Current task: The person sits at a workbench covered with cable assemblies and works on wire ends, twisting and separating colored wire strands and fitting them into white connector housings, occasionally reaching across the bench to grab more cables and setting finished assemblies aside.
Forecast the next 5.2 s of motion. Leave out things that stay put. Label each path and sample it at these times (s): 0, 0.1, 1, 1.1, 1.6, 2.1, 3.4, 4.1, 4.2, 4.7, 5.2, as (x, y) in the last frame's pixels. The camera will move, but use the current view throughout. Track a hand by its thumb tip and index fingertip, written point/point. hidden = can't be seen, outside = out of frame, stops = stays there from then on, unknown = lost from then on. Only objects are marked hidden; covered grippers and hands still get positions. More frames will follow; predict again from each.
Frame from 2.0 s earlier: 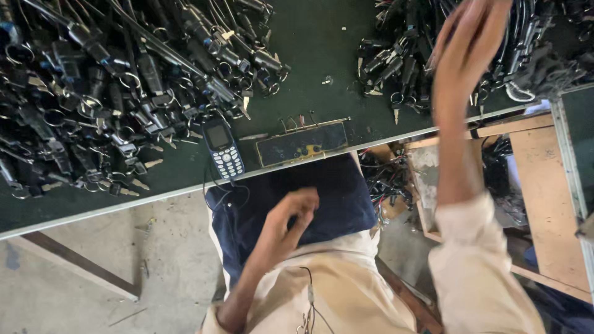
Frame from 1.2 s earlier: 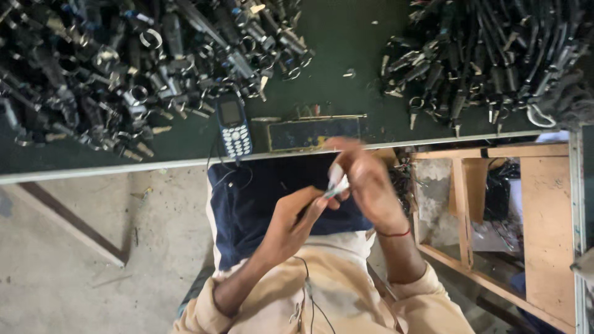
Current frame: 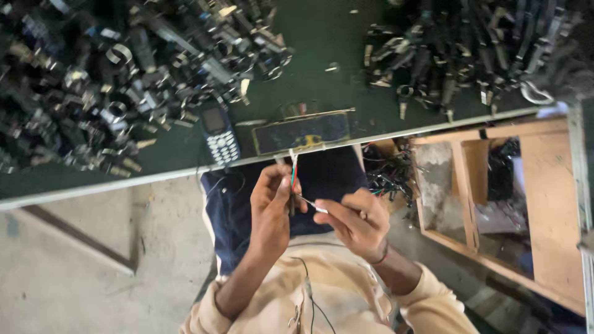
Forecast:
black ignition switch with cable and white connector: (295, 193) (294, 195) (305, 197) (302, 201) (310, 200) (311, 196) (310, 186) (317, 193) (317, 191) (320, 192) (311, 191)
left hand: (286, 179)/(291, 172) (284, 181)/(293, 171) (303, 191)/(304, 190) (298, 186)/(298, 187) (308, 173)/(315, 175) (314, 167)/(318, 178) (313, 158)/(315, 160) (304, 164)/(304, 173) (304, 163)/(304, 172) (307, 162)/(303, 172) (302, 160)/(300, 164)
right hand: (313, 219)/(322, 203) (338, 197)/(333, 193) (314, 185)/(314, 184) (326, 189)/(318, 171) (328, 172)/(322, 172) (330, 163)/(325, 165) (326, 155)/(321, 157) (318, 156)/(314, 160) (318, 156)/(315, 159) (319, 156)/(314, 162) (315, 159)/(308, 166)

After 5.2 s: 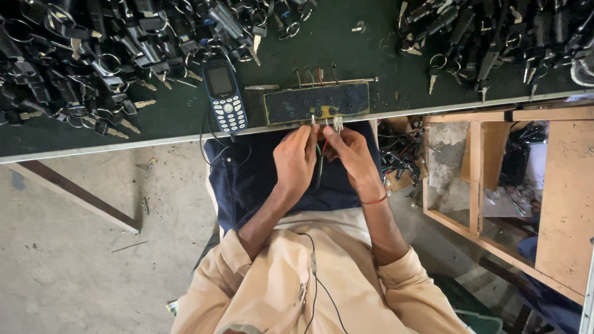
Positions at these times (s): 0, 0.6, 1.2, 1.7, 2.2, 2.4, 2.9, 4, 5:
black ignition switch with cable and white connector: (321, 165) (319, 166) (307, 167) (301, 158) (303, 159) (298, 158) (292, 156) (287, 160) (387, 300)
black-headed key on ring: hidden hidden hidden (373, 194) (395, 187) (476, 168) (392, 141) (362, 151) hidden
left hand: (314, 131)/(311, 136) (306, 131)/(300, 143) (301, 128)/(302, 138) (351, 203)/(349, 182) (370, 199)/(369, 178) (364, 187)/(361, 166) (345, 183)/(343, 162) (342, 180)/(343, 155) (382, 324)/(419, 294)
right hand: (328, 131)/(320, 138) (325, 134)/(315, 135) (339, 190)/(335, 176) (370, 200)/(361, 195) (395, 196)/(394, 180) (464, 191)/(469, 175) (384, 155)/(384, 121) (350, 160)/(361, 127) (455, 207)/(428, 199)

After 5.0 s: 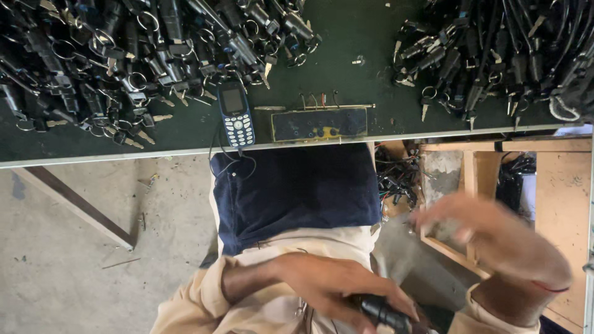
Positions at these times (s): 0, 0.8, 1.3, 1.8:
left hand: outside/(413, 308) (240, 154)/(247, 149) (308, 210)/(323, 200) (299, 141)/(301, 119)
right hand: (446, 225)/(422, 218) (448, 101)/(439, 107) unknown

